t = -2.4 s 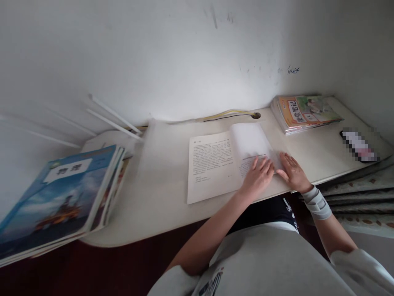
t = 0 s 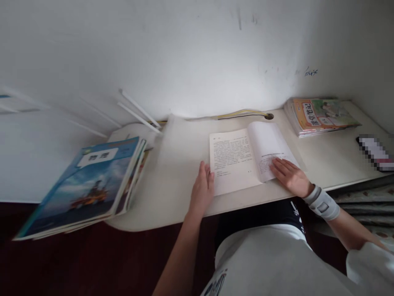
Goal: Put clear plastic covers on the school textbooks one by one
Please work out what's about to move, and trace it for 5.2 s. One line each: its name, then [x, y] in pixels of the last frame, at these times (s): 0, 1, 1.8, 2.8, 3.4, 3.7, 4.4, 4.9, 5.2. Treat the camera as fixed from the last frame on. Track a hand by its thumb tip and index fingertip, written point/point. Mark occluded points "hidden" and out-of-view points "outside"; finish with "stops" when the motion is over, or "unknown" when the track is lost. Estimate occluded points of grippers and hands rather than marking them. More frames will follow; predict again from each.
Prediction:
green illustrated textbook: [249, 156] [255, 156] [253, 162] [258, 163] [260, 161] [261, 161] [277, 155] [283, 156] [283, 153]
clear plastic book cover: [280, 151] [287, 148] [288, 156] [289, 156] [291, 154] [292, 155] [242, 162] [242, 162] [248, 156]
left hand: [212, 173]/[203, 161] [216, 175]/[217, 168] [210, 182]/[213, 170] [212, 182]/[219, 171] [217, 174]/[218, 168] [224, 168]/[224, 171] [275, 136]/[276, 144] [238, 164]/[242, 158] [270, 182]/[267, 168]
right hand: [279, 175]/[270, 168] [277, 172]/[271, 162] [267, 178]/[260, 168] [277, 175]/[269, 164] [273, 177]/[266, 169] [272, 177]/[265, 169] [319, 141]/[292, 141] [309, 153]/[302, 142] [315, 146]/[297, 146]

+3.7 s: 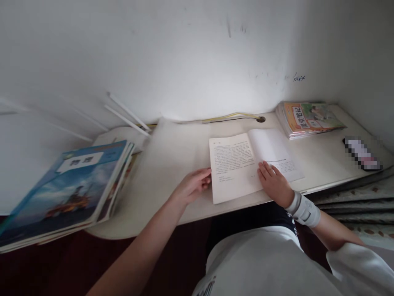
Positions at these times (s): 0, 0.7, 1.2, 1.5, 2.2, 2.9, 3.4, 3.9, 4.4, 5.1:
green illustrated textbook: [252, 164] [266, 157] [273, 158] [273, 155] [270, 158] [263, 158] [257, 160] [258, 161] [258, 160] [264, 160]
clear plastic book cover: [281, 156] [229, 164] [229, 164] [238, 158] [233, 160] [220, 161] [219, 158] [222, 157] [222, 156] [219, 161]
left hand: [214, 171]/[215, 174] [261, 138]/[263, 146] [229, 167]/[233, 161] [261, 185]/[259, 170] [256, 185]/[251, 170] [223, 184]/[219, 169] [229, 185]/[227, 175] [229, 185]/[227, 174] [231, 186]/[231, 174] [222, 185]/[217, 175]
right hand: [263, 179]/[257, 171] [306, 142]/[282, 143] [297, 154]/[291, 144] [303, 148]/[286, 148] [252, 164]/[254, 142] [233, 171]/[231, 154] [261, 156]/[261, 144] [363, 161]/[370, 152] [292, 163]/[291, 150] [241, 178]/[242, 162]

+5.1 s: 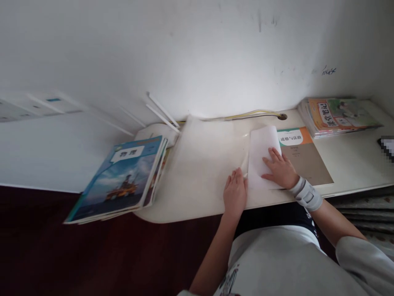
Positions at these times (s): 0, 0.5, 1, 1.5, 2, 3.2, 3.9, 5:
clear plastic book cover: [247, 157] [246, 156] [253, 159] [253, 161] [253, 163] [256, 167] [253, 167] [253, 168]
left hand: [246, 180]/[241, 170] [242, 178]/[244, 173] [264, 189]/[266, 177] [264, 192]/[267, 181] [266, 195]/[272, 187] [258, 159]/[254, 150] [243, 155]/[244, 144] [245, 149]/[244, 148]
right hand: [264, 174]/[264, 159] [263, 172]/[263, 158] [259, 144]/[260, 129] [260, 141]/[259, 133] [262, 139]/[257, 133] [259, 141]/[257, 136] [251, 156]/[247, 148] [254, 157]/[248, 150]

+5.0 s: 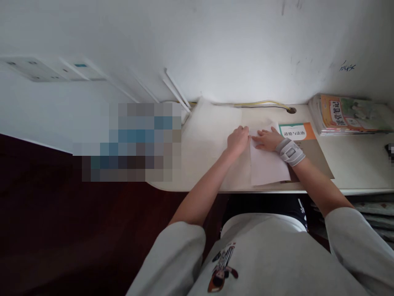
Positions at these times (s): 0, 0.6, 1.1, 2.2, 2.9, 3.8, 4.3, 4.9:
green illustrated textbook: [286, 153] [284, 154] [283, 154] [280, 155] [279, 154] [288, 153] [303, 155] [298, 160]
clear plastic book cover: [255, 156] [258, 156] [258, 156] [257, 155] [257, 156] [263, 148] [305, 155] [302, 157]
left hand: [250, 137]/[249, 136] [272, 181]/[276, 175] [273, 185]/[276, 183] [272, 186]/[275, 184] [268, 188]/[269, 187] [237, 157]/[245, 163] [285, 135]/[279, 122] [270, 143]/[265, 148]
right hand: [257, 146]/[252, 139] [269, 125]/[268, 118] [264, 139]/[266, 125] [261, 143]/[263, 128] [257, 152]/[256, 136] [271, 191]/[278, 160] [315, 174]/[334, 160] [338, 156]/[348, 144]

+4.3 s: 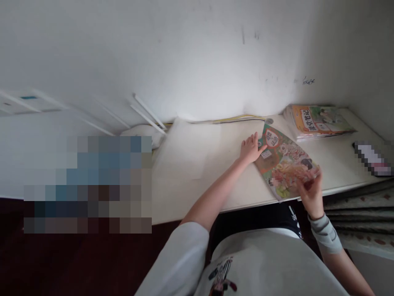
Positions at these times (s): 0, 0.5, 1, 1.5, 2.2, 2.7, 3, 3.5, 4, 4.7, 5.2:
green illustrated textbook: [284, 163] [279, 168] [280, 170] [276, 171] [276, 172] [276, 171] [276, 172] [277, 173] [279, 170] [280, 167] [274, 170]
clear plastic book cover: [286, 163] [283, 165] [283, 164] [278, 168] [278, 169] [278, 169] [278, 170] [279, 171] [281, 166] [281, 165] [276, 167]
left hand: [266, 145]/[258, 133] [251, 155]/[247, 161] [251, 154]/[247, 163] [250, 153]/[246, 164] [251, 156]/[253, 160] [249, 155]/[253, 160] [250, 157]/[254, 161] [248, 154]/[254, 155] [244, 173]/[239, 179] [254, 147]/[250, 145] [257, 141]/[256, 143]
right hand: [297, 180]/[312, 164] [314, 160]/[321, 148] [268, 135]/[267, 137] [257, 144]/[255, 143] [257, 150]/[256, 146] [260, 145]/[262, 145] [260, 148]/[259, 147] [261, 147]/[268, 153] [261, 145]/[267, 147] [313, 148]/[315, 142] [310, 156]/[312, 154]

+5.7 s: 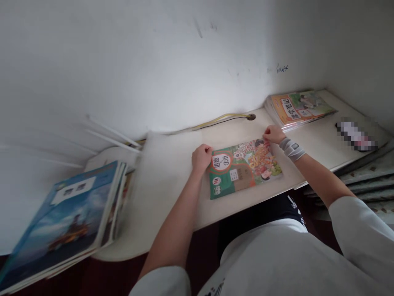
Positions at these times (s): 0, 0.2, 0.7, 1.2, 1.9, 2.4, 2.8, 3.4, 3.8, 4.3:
green illustrated textbook: [243, 168] [246, 168] [250, 163] [247, 165] [248, 164] [247, 167] stops
left hand: [211, 149]/[212, 152] [211, 150]/[213, 152] [233, 153]/[224, 142] [241, 159]/[233, 150] [230, 156]/[221, 148] [246, 158]/[242, 146] [228, 157]/[222, 149] [212, 157]/[211, 153] [214, 151]/[211, 139] [210, 151]/[211, 154]
right hand: [265, 136]/[266, 137] [263, 135]/[263, 134] [263, 133]/[263, 132] [250, 138]/[247, 133] [258, 144]/[258, 139] [240, 148]/[239, 151] [247, 153]/[248, 142] [255, 147]/[257, 138] [254, 143]/[254, 137] [258, 138]/[261, 141]

